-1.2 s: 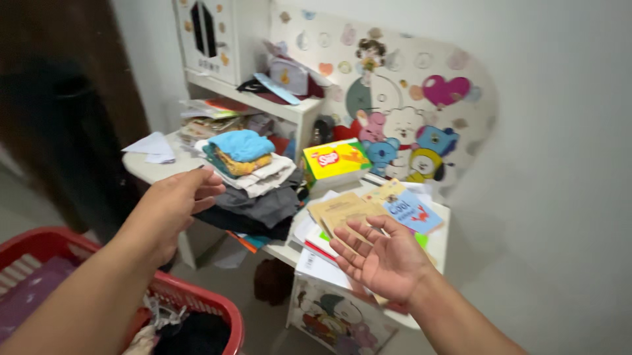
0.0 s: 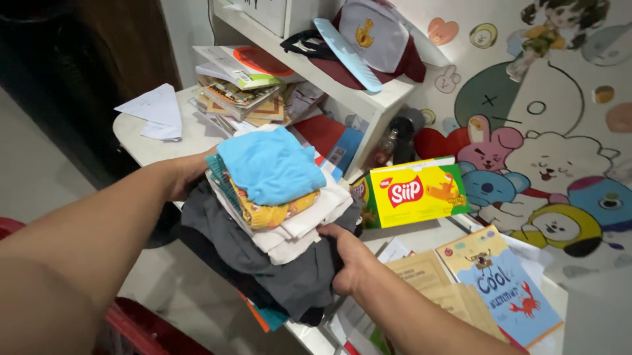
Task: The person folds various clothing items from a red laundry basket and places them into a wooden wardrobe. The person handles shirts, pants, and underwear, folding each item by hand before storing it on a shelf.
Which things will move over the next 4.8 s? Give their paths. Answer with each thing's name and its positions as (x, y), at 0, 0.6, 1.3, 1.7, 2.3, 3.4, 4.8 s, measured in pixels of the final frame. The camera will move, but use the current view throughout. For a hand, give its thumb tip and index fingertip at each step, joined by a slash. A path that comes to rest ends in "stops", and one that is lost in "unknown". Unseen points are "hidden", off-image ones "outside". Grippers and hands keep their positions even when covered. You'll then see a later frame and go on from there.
stack of folded clothes: (269, 212) (261, 219) (196, 252) outside outside outside hidden
left hand: (236, 145)/(241, 178) (219, 177)/(227, 204) (103, 215)/(151, 229) outside outside outside/(171, 342) (458, 323)/(458, 297)
right hand: (317, 226)/(303, 235) (317, 223)/(297, 235) (277, 212)/(251, 225) (127, 310)/(116, 333) outside (405, 341)/(419, 304) (507, 293)/(523, 275)

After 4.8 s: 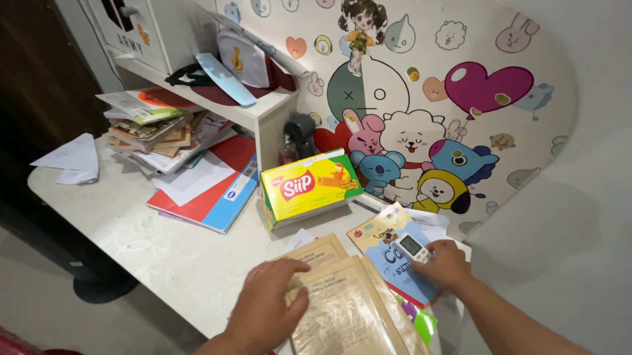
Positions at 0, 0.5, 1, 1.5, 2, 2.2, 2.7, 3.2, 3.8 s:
blue Cool Summer notebook: (397, 254) (399, 259) (405, 242) (494, 262) (491, 264) (492, 262) (455, 240) (416, 240) (414, 195)
white remote control: (414, 249) (418, 248) (443, 239) (531, 274) (535, 279) (537, 277) (500, 250) (455, 247) (445, 252)
black pen: (366, 206) (366, 206) (366, 206) (367, 197) (388, 206) (383, 204) (369, 199) (369, 199) hidden
white handwritten paper sheet: (430, 225) (430, 225) (430, 225) (430, 225) (430, 225) (430, 225) (401, 228) (421, 194) (435, 155)
left hand: (305, 293)/(305, 269) (386, 235)/(390, 244) (390, 229)/(381, 234) (396, 215)/(400, 204) (372, 219)/(383, 201) (369, 218)/(378, 198) (387, 222)/(379, 213) (411, 223)/(402, 223) (397, 195)/(390, 180)
right hand: (413, 270)/(429, 250) (415, 266)/(433, 250) (436, 256)/(461, 239) (508, 276)/(553, 287) (512, 279)/(554, 291) (512, 276)/(555, 288) (479, 253)/(513, 262) (441, 253)/(463, 260) (433, 259)/(457, 264)

